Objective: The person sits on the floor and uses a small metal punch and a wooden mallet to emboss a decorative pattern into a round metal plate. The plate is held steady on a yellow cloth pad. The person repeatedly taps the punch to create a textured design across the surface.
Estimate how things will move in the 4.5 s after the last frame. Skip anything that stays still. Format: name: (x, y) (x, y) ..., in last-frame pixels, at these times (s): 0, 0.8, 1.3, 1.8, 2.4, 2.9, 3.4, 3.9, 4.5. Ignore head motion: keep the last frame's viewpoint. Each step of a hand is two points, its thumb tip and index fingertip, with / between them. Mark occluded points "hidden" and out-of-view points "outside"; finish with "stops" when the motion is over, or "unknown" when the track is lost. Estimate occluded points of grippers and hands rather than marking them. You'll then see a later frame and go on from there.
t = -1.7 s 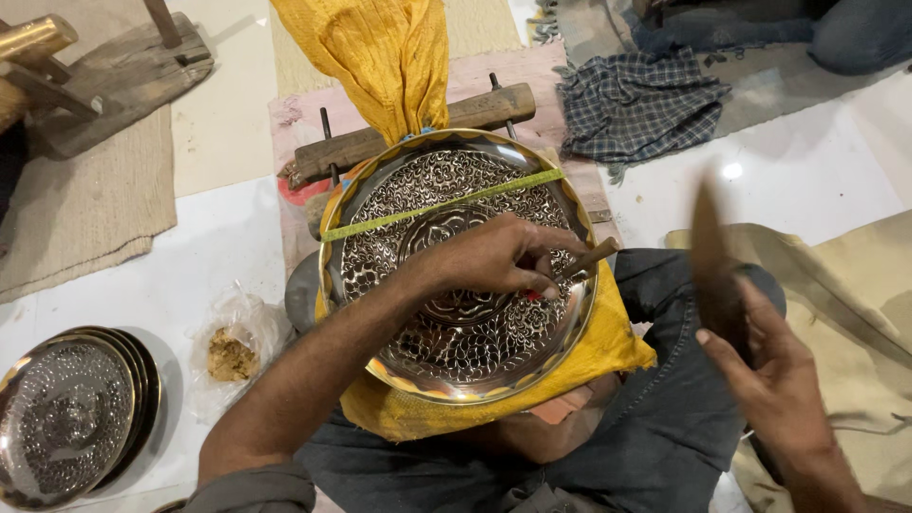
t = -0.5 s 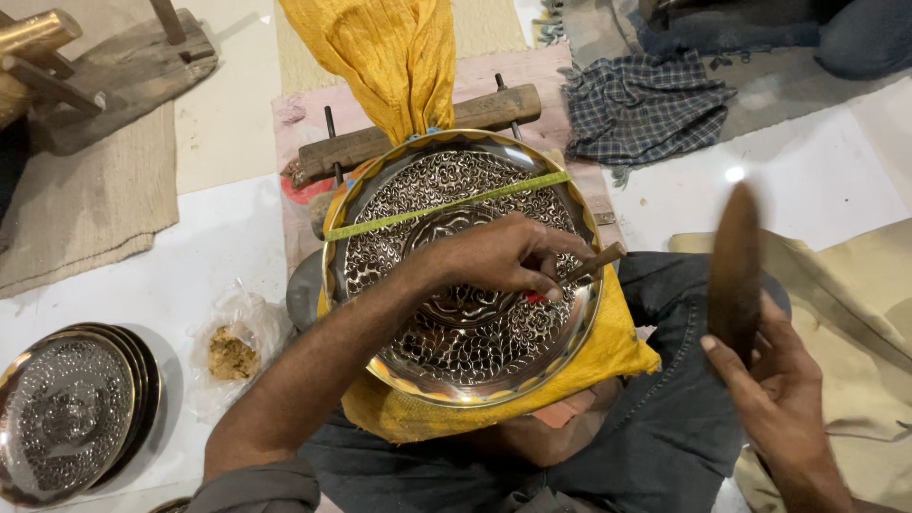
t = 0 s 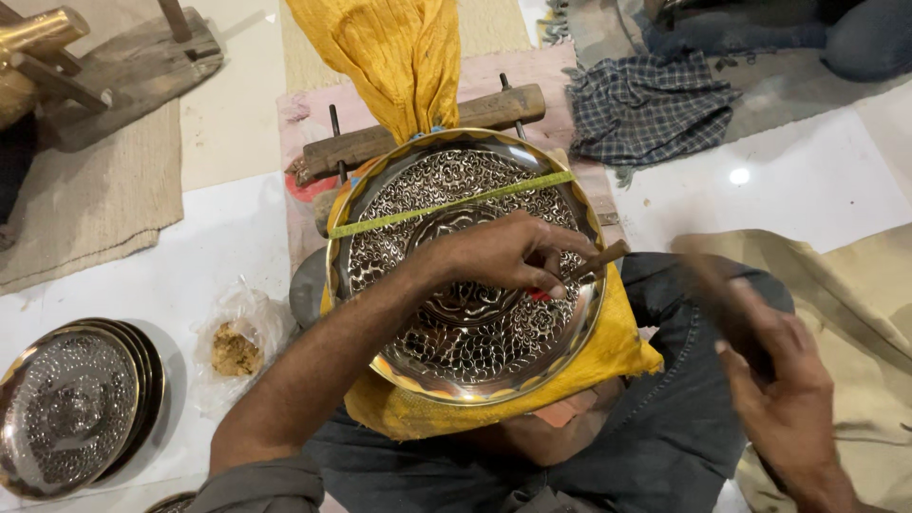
small metal punch with red band: (583, 269) (583, 250) (536, 260) (558, 265) (559, 267) (561, 268) (559, 267) (560, 264) (550, 268)
long wooden mallet stick: (727, 311) (690, 308) (665, 282) (703, 224) (714, 214) (718, 227) (718, 259) (668, 273) (670, 278)
left hand: (560, 299)/(600, 253) (568, 284)/(595, 234) (532, 293)/(542, 239) (544, 300)/(569, 242) (545, 302)/(570, 246) (544, 300)/(573, 245) (545, 299)/(575, 243) (542, 299)/(572, 242) (540, 308)/(558, 241)
right hand: (723, 350)/(742, 287) (708, 370)/(722, 308) (680, 345)/(686, 278) (685, 301)/(701, 231) (683, 297)/(699, 230) (686, 306)/(705, 240) (693, 308)/(726, 238) (699, 322)/(692, 259) (682, 342)/(687, 278)

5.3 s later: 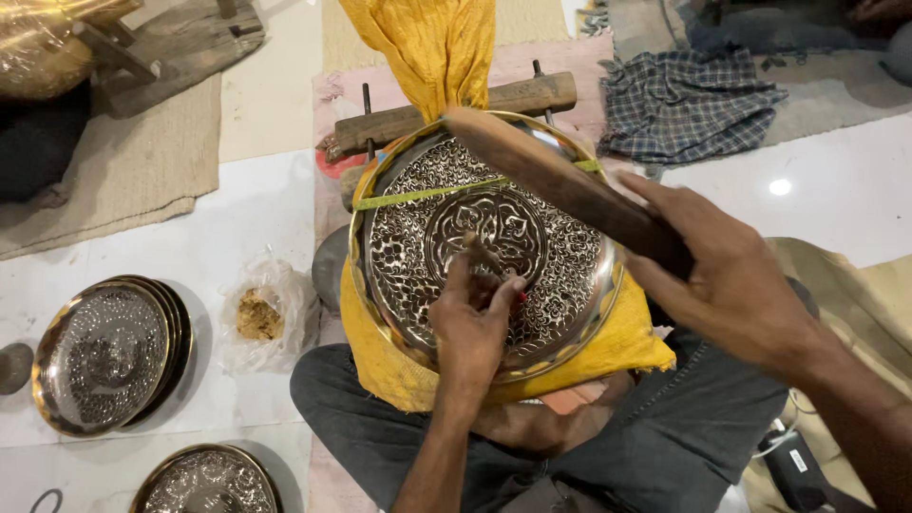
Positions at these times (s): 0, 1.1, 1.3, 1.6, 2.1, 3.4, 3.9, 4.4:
small metal punch with red band: (493, 266) (489, 269) (488, 269) (491, 268) (492, 267) (495, 269) (494, 266) (514, 270)
long wooden mallet stick: (567, 185) (482, 194) (452, 148) (457, 151) (452, 135) (472, 204) (486, 204) (521, 179)
left hand: (512, 284)/(497, 260) (511, 283)/(472, 238) (512, 286)/(471, 241) (513, 284)/(477, 241) (513, 284)/(475, 237) (512, 284)/(483, 238) (512, 283)/(490, 236) (528, 293)/(520, 245)
right hand: (635, 272)/(633, 183) (578, 185)/(548, 156) (533, 195)/(514, 157) (538, 195)/(524, 161) (535, 189)/(532, 158) (580, 197)/(545, 174) (580, 196)/(559, 177) (576, 237)/(590, 198)

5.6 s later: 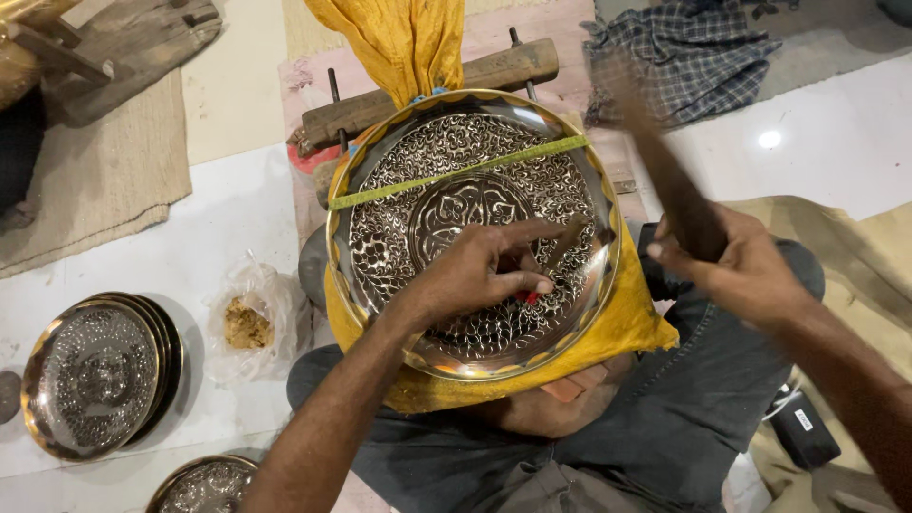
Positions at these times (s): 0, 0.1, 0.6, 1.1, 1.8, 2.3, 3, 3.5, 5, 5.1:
small metal punch with red band: (556, 255) (556, 255) (558, 257) (559, 260) (561, 259) (525, 246) (486, 271) stops
long wooden mallet stick: (663, 164) (679, 150) (671, 200) (639, 229) (694, 230) (711, 198) (443, 150) (434, 179) (477, 190) (478, 179)
left hand: (549, 290)/(566, 227) (549, 291)/(566, 228) (548, 292)/(567, 226) (545, 292)/(573, 224) (545, 290)/(580, 228) (534, 279)/(524, 209) (508, 286)/(477, 246) (507, 287)/(473, 243) (511, 289)/(491, 256) (509, 293)/(491, 261)
right hand: (654, 254)/(658, 237) (654, 256)/(662, 245) (663, 270)/(670, 255) (687, 287)/(690, 260) (697, 292)/(709, 270) (684, 300)/(705, 288) (550, 201)/(539, 174) (541, 201)/(518, 158) (591, 194)/(552, 155) (587, 191)/(556, 152)

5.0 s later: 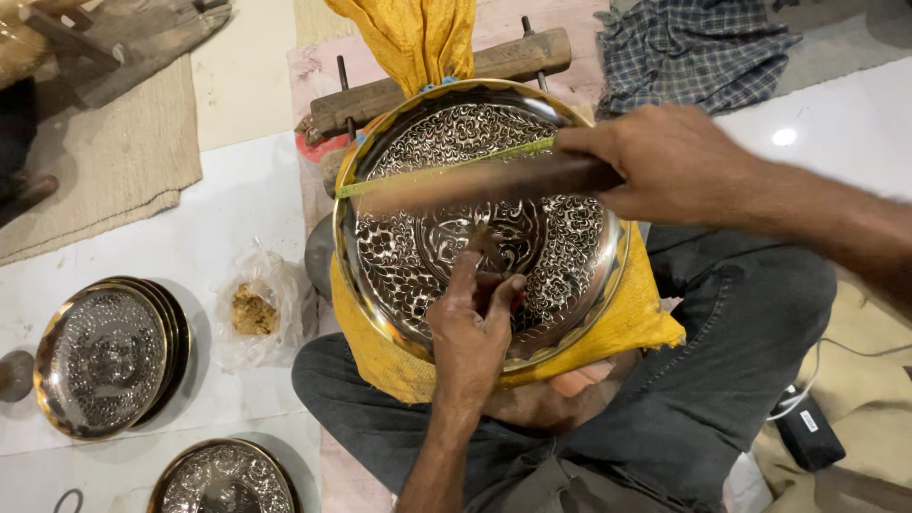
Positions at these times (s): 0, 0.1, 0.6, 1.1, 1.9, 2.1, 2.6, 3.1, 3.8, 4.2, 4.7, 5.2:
small metal punch with red band: (496, 261) (497, 261) (502, 263) (505, 260) (483, 277) (484, 275) (487, 273) (489, 273) (491, 272) (442, 273) (533, 264) (572, 272)
long wooden mallet stick: (484, 182) (486, 171) (488, 205) (476, 174) (479, 199) (434, 178) (426, 170) (434, 153) (440, 112) (520, 171) (688, 224) (721, 218)
left hand: (516, 282)/(497, 249) (514, 286)/(497, 253) (514, 283)/(497, 242) (523, 282)/(500, 231) (512, 291)/(479, 264) (512, 291)/(472, 251) (514, 287)/(470, 250) (515, 291)/(472, 250) (515, 294)/(482, 251) (476, 284)/(439, 243) (544, 302)/(538, 240) (562, 303)/(591, 250)
right hand: (600, 188)/(561, 148) (596, 185)/(566, 145) (607, 200)/(568, 166) (591, 199)/(553, 164) (585, 203)/(581, 178) (528, 197)/(502, 151) (517, 200)/(499, 174) (525, 204)/(507, 181) (520, 201)/(512, 180) (601, 237)/(602, 212) (672, 323)/(675, 282) (691, 314)/(705, 302)

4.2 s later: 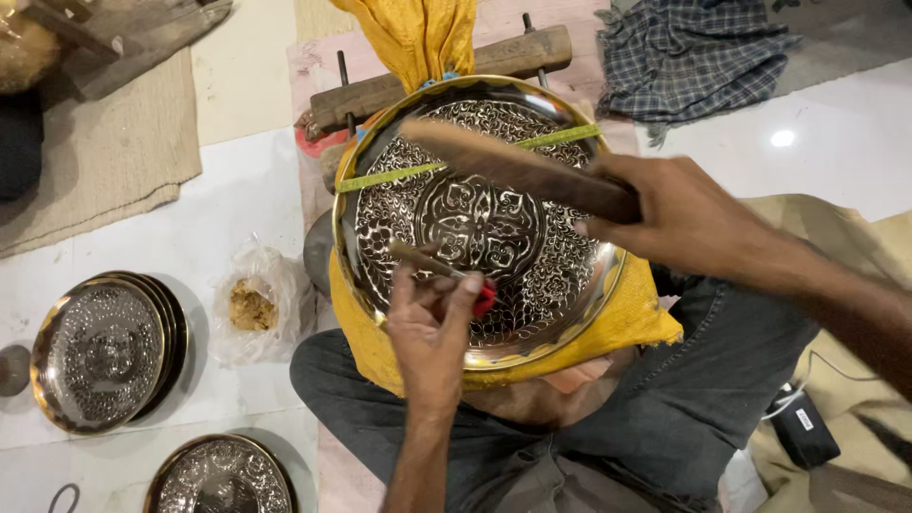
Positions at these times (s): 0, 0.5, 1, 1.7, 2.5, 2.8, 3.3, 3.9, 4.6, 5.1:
small metal punch with red band: (440, 269) (532, 262) (571, 270) (579, 267) (579, 269) (576, 270) (582, 272) stops
long wooden mallet stick: (520, 168) (687, 223) (720, 217) (697, 262) (667, 246) (675, 254) (723, 228) (674, 250) (819, 198) (818, 214)
left hand: (475, 281)/(438, 239) (542, 300)/(537, 238) (560, 301)/(589, 248) (562, 305)/(591, 248) (561, 304)/(589, 247) (564, 303)/(596, 248) (564, 310)/(601, 252) (565, 307)/(604, 250) (567, 304)/(612, 247) (567, 306)/(615, 250)
right hand: (600, 236)/(601, 210) (670, 322)/(674, 281) (689, 313)/(703, 301) (684, 298)/(690, 277) (687, 304)/(704, 289) (692, 320)/(707, 302) (676, 316)/(681, 310) (679, 295)/(684, 266) (695, 280)/(702, 267) (697, 295)/(705, 288)

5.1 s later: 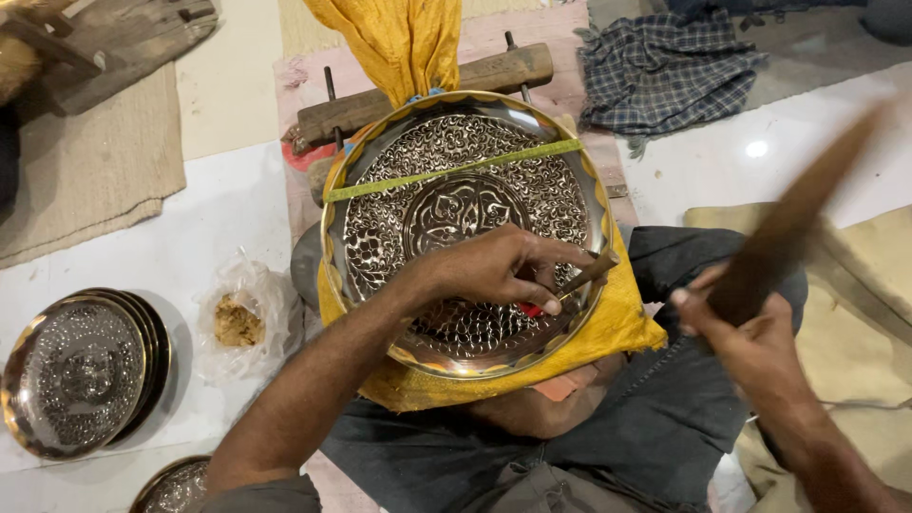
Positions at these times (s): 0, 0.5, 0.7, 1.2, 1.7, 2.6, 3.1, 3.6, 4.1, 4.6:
small metal punch with red band: (574, 282) (576, 282) (575, 283) (560, 270) (563, 276) (570, 277) (570, 278) (570, 280) (570, 279) (578, 284)
long wooden mallet stick: (791, 221) (784, 243) (813, 252) (681, 262) (663, 196) (751, 151) (728, 186) (695, 220) (706, 224) (704, 237)
left hand: (555, 315)/(601, 258) (552, 318)/(604, 263) (552, 319)/(605, 264) (558, 315)/(578, 250) (556, 312)/(574, 241) (560, 313)/(584, 242) (560, 317)/(586, 246) (557, 318)/(590, 251) (566, 319)/(589, 248) (568, 325)/(598, 261)
right hand: (680, 302)/(687, 294) (690, 309)/(704, 301) (699, 307)/(709, 299) (672, 342)/(686, 317) (654, 282)/(663, 268) (672, 258)/(677, 247) (671, 269)/(673, 264) (672, 282)/(681, 267) (670, 314)/(684, 303) (683, 297)/(686, 279)

